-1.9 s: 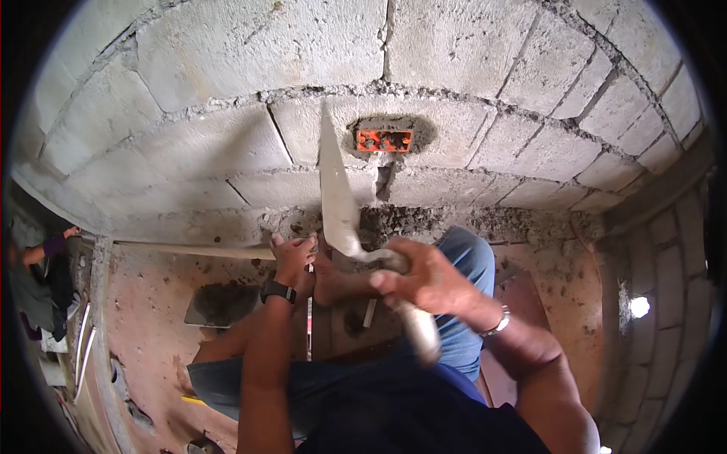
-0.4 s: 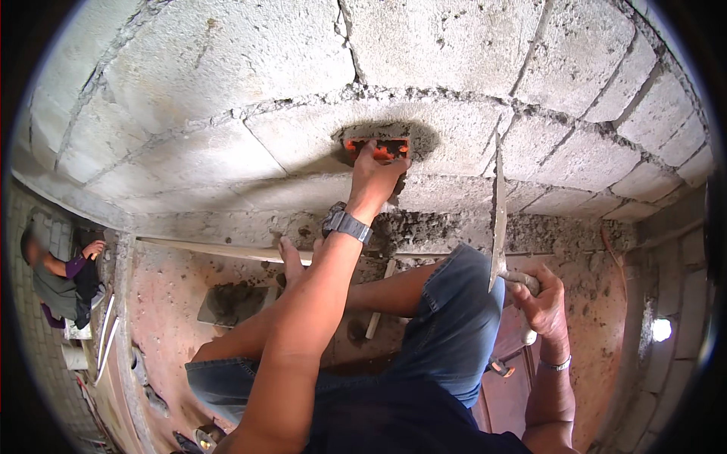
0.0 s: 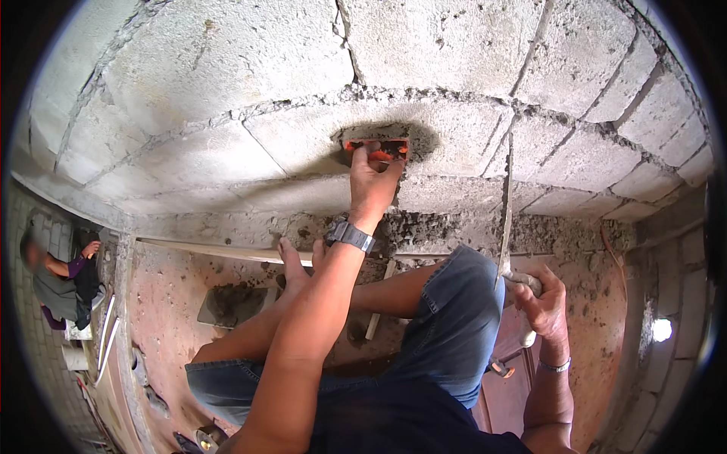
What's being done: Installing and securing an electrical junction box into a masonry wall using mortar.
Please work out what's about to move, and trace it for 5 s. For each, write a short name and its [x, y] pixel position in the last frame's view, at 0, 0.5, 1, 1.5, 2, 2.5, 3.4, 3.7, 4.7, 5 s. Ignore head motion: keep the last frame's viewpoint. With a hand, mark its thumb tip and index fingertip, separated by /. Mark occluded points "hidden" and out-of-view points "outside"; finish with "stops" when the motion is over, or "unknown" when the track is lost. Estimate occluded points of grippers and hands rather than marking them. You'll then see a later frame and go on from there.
left hand: [399, 163]/[380, 146] [403, 167]/[390, 149] [401, 171]/[385, 148] [400, 174]/[391, 153] [372, 191]/[372, 152] [367, 204]/[365, 161] [378, 183]/[361, 146] [378, 187]/[365, 149] [370, 187]/[357, 149] [393, 191]/[379, 149]
right hand: [514, 286]/[520, 282] [516, 286]/[522, 285] [515, 289]/[519, 288] [513, 287]/[516, 285] [510, 289]/[512, 286] [511, 290]/[513, 288] [505, 292]/[509, 289] [506, 290]/[509, 288] [501, 293]/[504, 293] [501, 294]/[504, 293]

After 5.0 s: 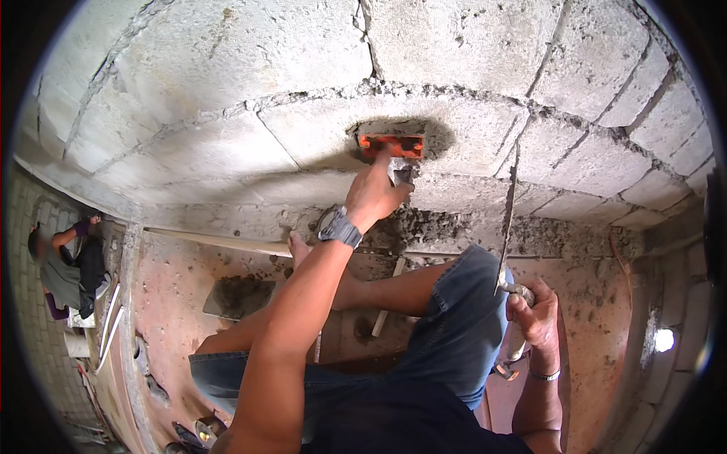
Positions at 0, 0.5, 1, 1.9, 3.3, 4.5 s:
steel masonry trowel: [507, 236] [509, 232] [552, 249] [637, 246] [489, 163] [468, 133]
left hand: [406, 188]/[393, 145] [427, 214]/[426, 176] [376, 169]/[362, 182] [314, 235]/[309, 231] [335, 262]/[328, 256] [338, 257]/[331, 254]
right hand: [510, 295]/[513, 294] [512, 296]/[514, 295] [548, 303]/[550, 303] [608, 325]/[593, 301] [505, 225]/[518, 218] [500, 196]/[512, 177]

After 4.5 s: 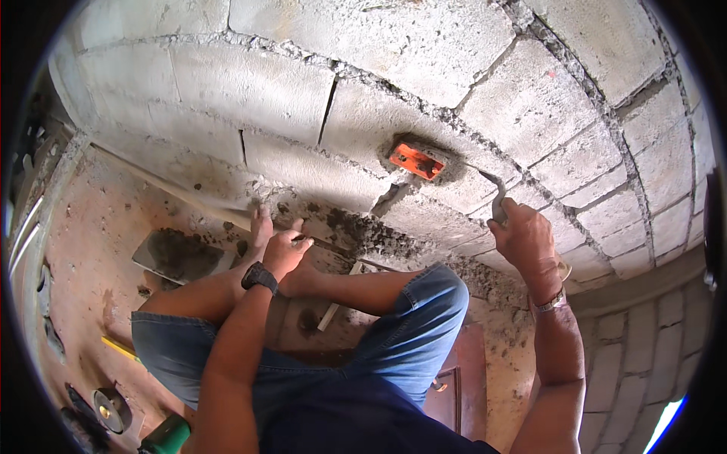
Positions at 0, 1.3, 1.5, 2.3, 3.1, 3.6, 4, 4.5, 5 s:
steel masonry trowel: [486, 176] [205, 227] [202, 232] [231, 213] [234, 230] [233, 243] [230, 245] [276, 203] [451, 200]
left hand: [311, 242]/[301, 238] [161, 273]/[153, 268] [173, 264]/[163, 255] [183, 243]/[175, 229] [198, 255]/[201, 249] [195, 257]/[198, 246] [188, 253]/[189, 242] [199, 184]/[201, 166] [376, 164]/[377, 144]
right hand: [493, 224]/[506, 214] [238, 226]/[236, 216] [233, 224]/[230, 218] [259, 210]/[258, 204] [264, 220]/[259, 218] [263, 240]/[260, 234] [258, 251]/[262, 244] [306, 233]/[316, 219] [461, 249]/[471, 238]

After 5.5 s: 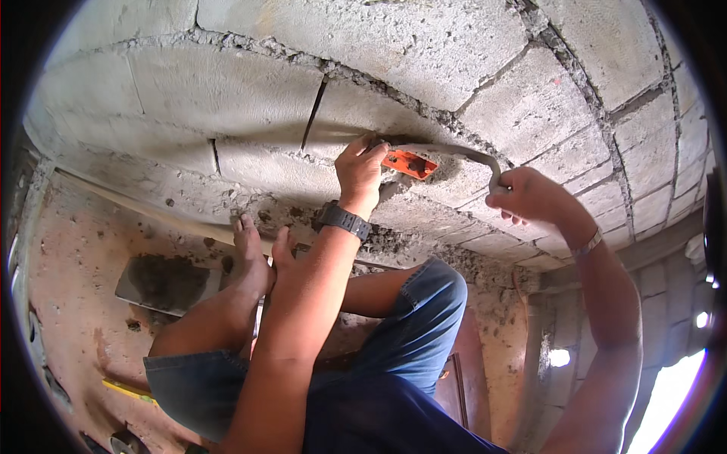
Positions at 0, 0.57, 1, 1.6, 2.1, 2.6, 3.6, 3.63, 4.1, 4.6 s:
steel masonry trowel: [469, 154] [475, 152] [489, 179] [456, 215] [464, 234] [463, 237] [464, 234] [464, 234] [443, 231] [463, 198]
left hand: [384, 145]/[378, 136] [371, 140]/[373, 140] [372, 143]/[373, 145] [364, 163]/[366, 162] [378, 154]/[373, 152] [371, 155]/[367, 152] [374, 156]/[363, 162] [374, 155]/[363, 162] [371, 155]/[364, 161] [364, 150]/[364, 154]
right hand: [491, 201]/[499, 207] [497, 197]/[503, 202] [505, 228]/[507, 232] [465, 264]/[477, 258] [471, 283]/[477, 280] [469, 286]/[474, 286] [469, 285]/[474, 286] [468, 285]/[473, 287] [448, 289]/[449, 287] [475, 247]/[489, 238]

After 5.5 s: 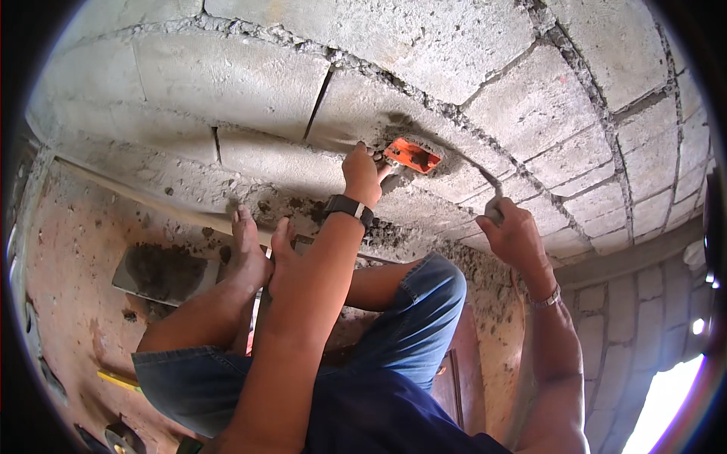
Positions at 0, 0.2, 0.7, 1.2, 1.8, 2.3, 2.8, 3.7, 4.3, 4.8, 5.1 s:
steel masonry trowel: [484, 174] [491, 174] [485, 186] [489, 171] [513, 202] [487, 173] [510, 211] [499, 217] [434, 240] [314, 245] [234, 245]
left hand: [369, 142]/[373, 145] [360, 145]/[368, 146] [365, 150]/[372, 153] [380, 156]/[392, 160] [381, 160]/[399, 163] [375, 163]/[389, 162] [378, 149]/[363, 174] [362, 166]/[355, 180] [263, 193]/[262, 195] [137, 286]/[136, 285] [155, 278]/[154, 276]
right hand: [481, 219]/[494, 214] [493, 229]/[505, 224] [496, 238]/[507, 234] [509, 212]/[513, 219] [520, 246]/[524, 248] [500, 219]/[507, 217] [507, 261]/[509, 266] [495, 268]/[497, 271] [442, 275]/[450, 263] [343, 258]/[345, 240] [281, 275]/[282, 248]

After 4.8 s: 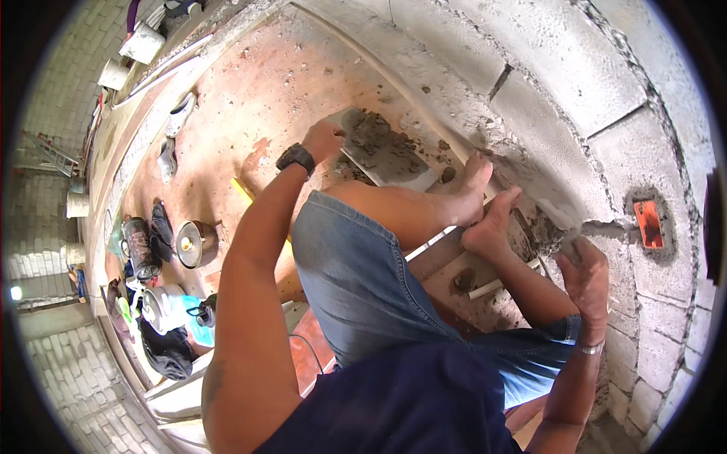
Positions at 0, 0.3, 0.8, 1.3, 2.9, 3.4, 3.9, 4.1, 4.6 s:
steel masonry trowel: [548, 230] [488, 175] [524, 190] [523, 196] [542, 208] [641, 325] [660, 303] [663, 292] [665, 282]
left hand: [345, 140]/[342, 138] [365, 146]/[364, 144] [363, 141]/[348, 126] [378, 136]/[377, 118] [377, 93]/[383, 84] [614, 246]/[619, 238] [652, 213]/[655, 217] [652, 208]/[653, 213] [647, 204]/[646, 212]
right hand: [560, 260]/[572, 248] [509, 232]/[524, 211] [532, 248]/[546, 241] [540, 254]/[553, 239] [546, 281]/[562, 265] [607, 372]/[617, 377] [635, 351]/[641, 353] [642, 339]/[645, 341] [645, 326]/[647, 332]

